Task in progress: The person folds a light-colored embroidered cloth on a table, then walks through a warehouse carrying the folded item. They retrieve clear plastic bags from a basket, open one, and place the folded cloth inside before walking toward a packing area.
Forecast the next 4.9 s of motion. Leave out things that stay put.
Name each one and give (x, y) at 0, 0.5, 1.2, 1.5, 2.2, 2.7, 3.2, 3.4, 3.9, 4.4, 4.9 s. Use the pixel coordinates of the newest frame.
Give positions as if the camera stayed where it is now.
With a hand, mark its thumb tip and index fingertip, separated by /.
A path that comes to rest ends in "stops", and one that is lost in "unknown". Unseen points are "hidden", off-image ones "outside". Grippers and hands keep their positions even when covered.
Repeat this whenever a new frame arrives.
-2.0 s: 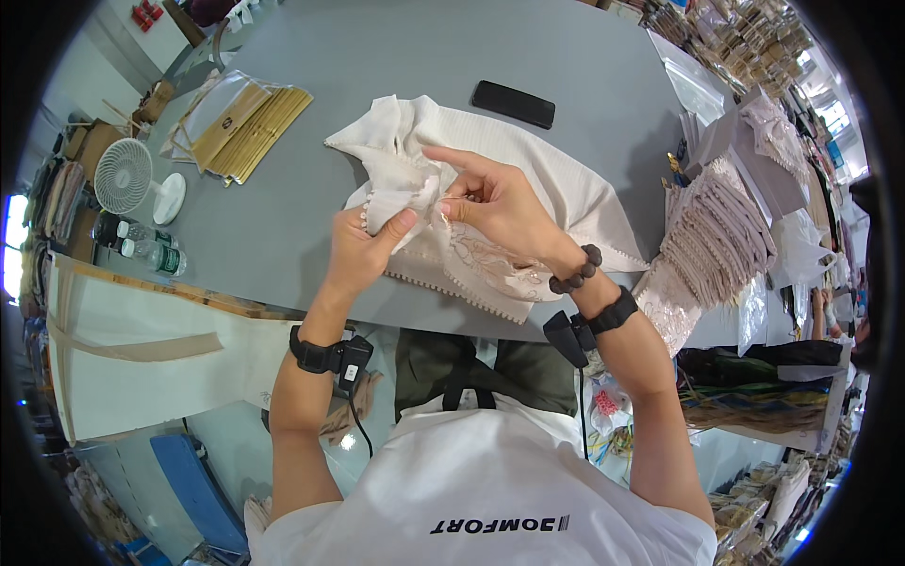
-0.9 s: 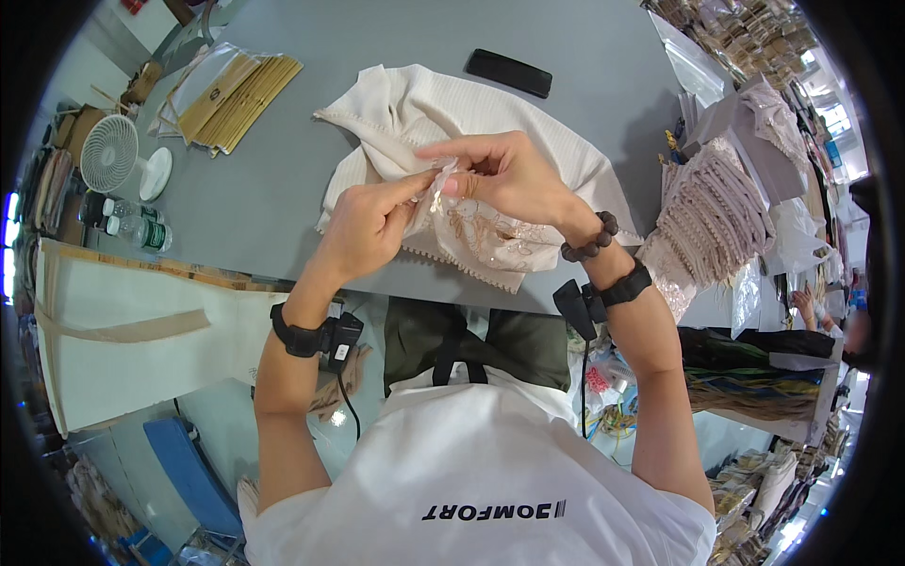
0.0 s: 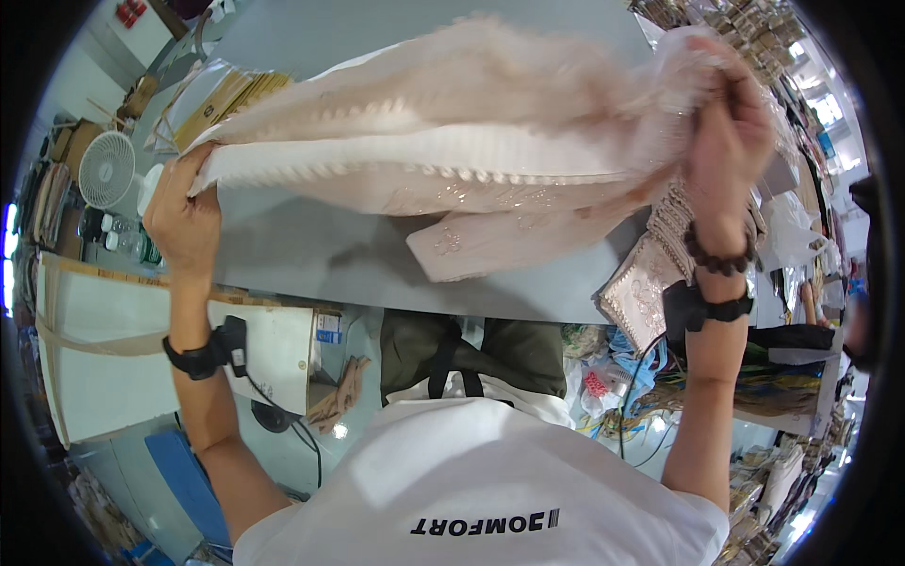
pale pink embroidered cloth with beaded trim: (452, 141) (435, 110) (458, 170) (459, 161) (459, 161) (455, 168) (449, 214) (444, 218) (448, 220) (451, 229) (467, 228)
left hand: (202, 177)/(209, 152) (211, 16)/(208, 8) (283, 261)/(300, 259) (306, 119)/(305, 112) (290, 146)/(298, 132) (329, 106)/(319, 101) (290, 256)/(308, 245) (292, 255)/(308, 241) (284, 239)/(300, 221) (288, 261)/(285, 253) (407, 257)/(410, 240)
right hand: (729, 77)/(728, 50) outside (576, 283)/(566, 281) (563, 115)/(570, 109) (589, 154)/(577, 147) (551, 114)/(556, 99) (571, 259)/(562, 248) (572, 259)/(565, 249) (573, 245)/(568, 237) (581, 265)/(587, 254) (563, 258)/(583, 257)

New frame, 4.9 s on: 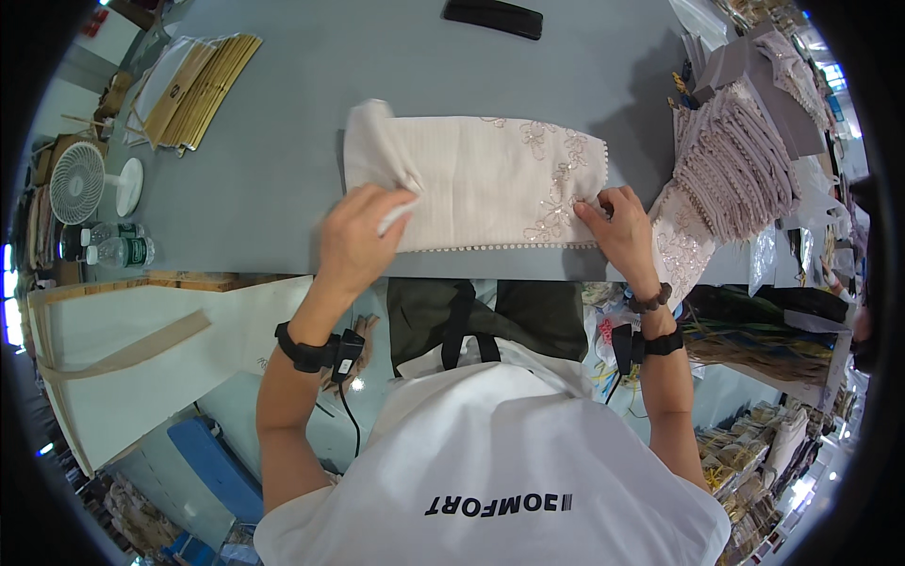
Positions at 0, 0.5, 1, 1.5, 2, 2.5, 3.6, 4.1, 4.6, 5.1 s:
pale pink embroidered cloth with beaded trim: (474, 181) (458, 183) (420, 183) (413, 185) (669, 236) (668, 246) stops
pale pink embroidered cloth with beaded trim: (792, 75) (792, 75) (792, 75) (792, 75) hidden hidden (788, 66) (583, 204) (409, 460) (493, 502)
left hand: (405, 218)/(406, 198) (352, 191)/(365, 189) (377, 205)/(364, 182) (352, 211)/(339, 210) (621, 220)/(619, 203) (592, 225)/(599, 202) (536, 230)/(544, 225) (426, 185)/(532, 189) (394, 476)/(396, 446) (491, 512)/(483, 504)
right hand: (582, 208)/(604, 206) (506, 167)/(515, 137) (480, 173)/(495, 153) (454, 190)/(467, 183) (685, 265)/(695, 257) (639, 234)/(651, 206) (807, 88)/(807, 96) (651, 238)/(633, 189) (586, 435)/(548, 409) (558, 342)/(534, 335)

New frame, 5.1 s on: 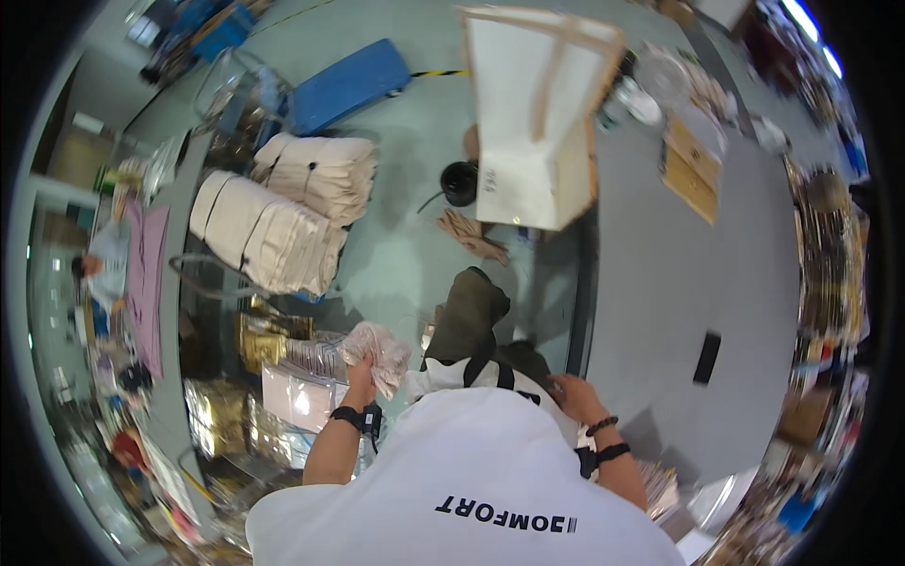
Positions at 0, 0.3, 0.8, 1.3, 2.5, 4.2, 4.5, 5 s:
pale pink embroidered cloth with beaded trim: (376, 354) (389, 367) (324, 259) (313, 113) outside (725, 9) (759, 34) (795, 68)
left hand: (366, 352)/(367, 345) (384, 363)/(381, 368) (324, 262)/(325, 265) (296, 123)/(314, 120) outside (721, 6)/(723, 12) (757, 32)/(758, 38) (792, 66)/(791, 70)
right hand: (552, 391)/(552, 378) (578, 373)/(579, 367) (495, 230)/(499, 232) (353, 83)/(354, 83) outside (727, 13)/(724, 21) (761, 38)/(759, 43) (797, 71)/(797, 74)

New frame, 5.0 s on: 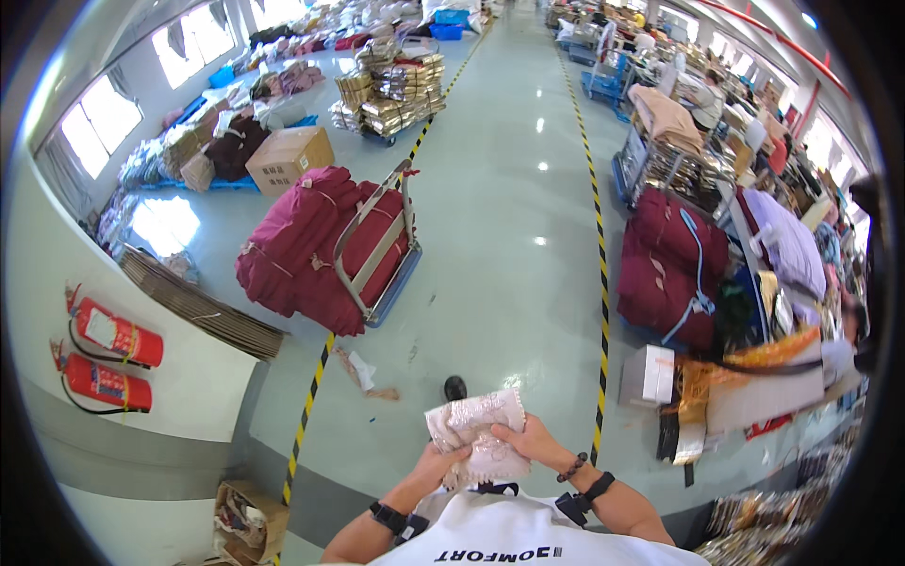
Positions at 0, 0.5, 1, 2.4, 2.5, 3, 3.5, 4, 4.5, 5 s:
pale pink embroidered cloth with beaded trim: (479, 436) (484, 210) (450, 202) (494, 45) (491, 48) (489, 40) (494, 27) (489, 20) (482, 19) (483, 14)
left hand: (469, 449)/(473, 435) (474, 211)/(473, 215) (447, 196)/(444, 201) (491, 44)/(490, 47) (490, 46)/(489, 49) (491, 38)/(489, 41) (494, 25)/(493, 28) (490, 19)/(488, 20) (483, 19)/(484, 20) (483, 13)/(482, 14)
right hand: (495, 430)/(494, 418) (603, 346)/(606, 349) (552, 121)/(552, 123) (526, 32)/(526, 34) (527, 30)/(528, 32) (525, 22)/(523, 23) (525, 18)/(524, 20) (516, 12)/(516, 13) (506, 5)/(505, 6) (513, 15)/(513, 17)

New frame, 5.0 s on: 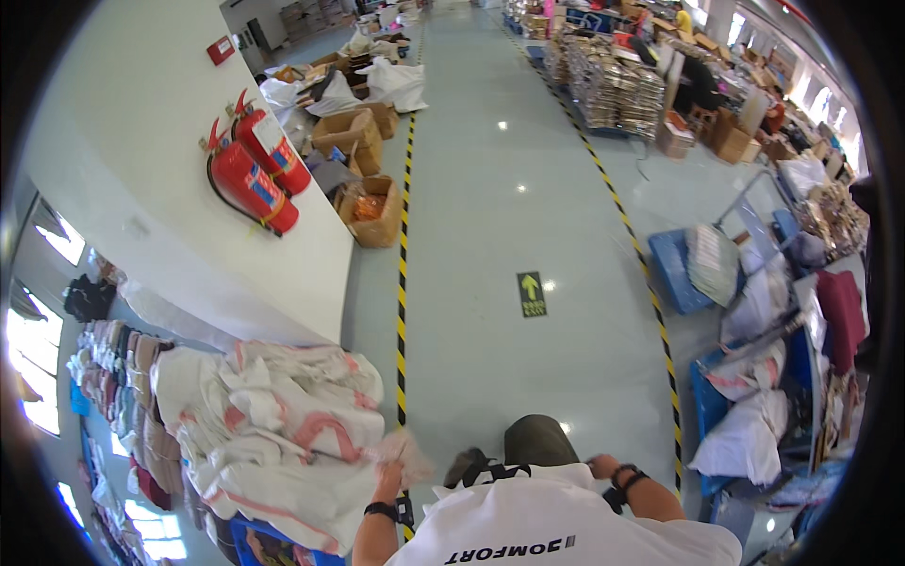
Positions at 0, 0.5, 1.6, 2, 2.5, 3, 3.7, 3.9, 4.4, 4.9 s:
pale pink embroidered cloth with beaded trim: (400, 456) (422, 336) (440, 126) (435, 62) (431, 32) (411, 19) (388, 19) (385, 15) (380, 11) (378, 9)
left hand: (400, 465)/(397, 461) (425, 331)/(425, 335) (439, 124)/(439, 128) (435, 61)/(434, 65) (430, 31)/(429, 34) (410, 19)/(410, 20) (388, 18)/(385, 19) (385, 15)/(382, 16) (381, 10)/(378, 11) (379, 8)/(377, 9)
right hand: (583, 468)/(583, 467) (579, 247)/(576, 252) (519, 70)/(520, 74) (512, 69)/(513, 71) (492, 42)/(492, 45) (482, 36)/(483, 38) (458, 20)/(458, 22) (457, 23)/(458, 25) (437, 16)/(438, 17) (384, 5)/(382, 8)

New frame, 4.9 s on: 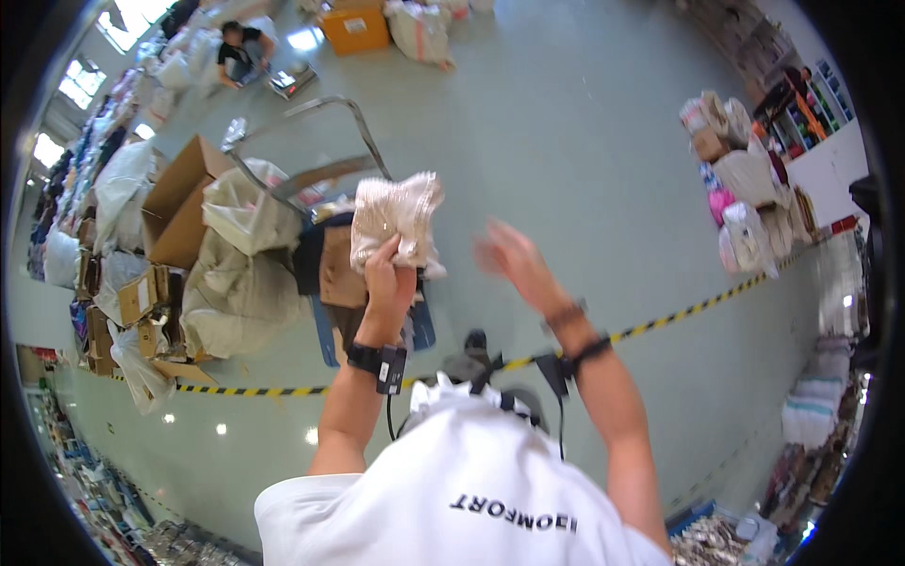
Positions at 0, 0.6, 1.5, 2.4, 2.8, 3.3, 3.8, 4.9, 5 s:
pale pink embroidered cloth with beaded trim: (396, 222) (456, 154) (433, 80) (365, 67) (345, 40) (339, 10) (315, 46) stops
left hand: (392, 234)/(397, 216) (456, 172)/(464, 164) (432, 87)/(435, 87) (367, 69)/(366, 71) (348, 39)/(346, 42) (347, 8)/(341, 15) (318, 43)/(316, 48) stops
right hand: (499, 240)/(487, 231) (478, 120)/(473, 124) (445, 53)/(441, 59) (460, 21)/(456, 23) (434, 16)/(436, 20) (340, 1)/(338, 9) (346, 20)/(345, 25) (394, 27)/(398, 32) (392, 25)/(395, 29)

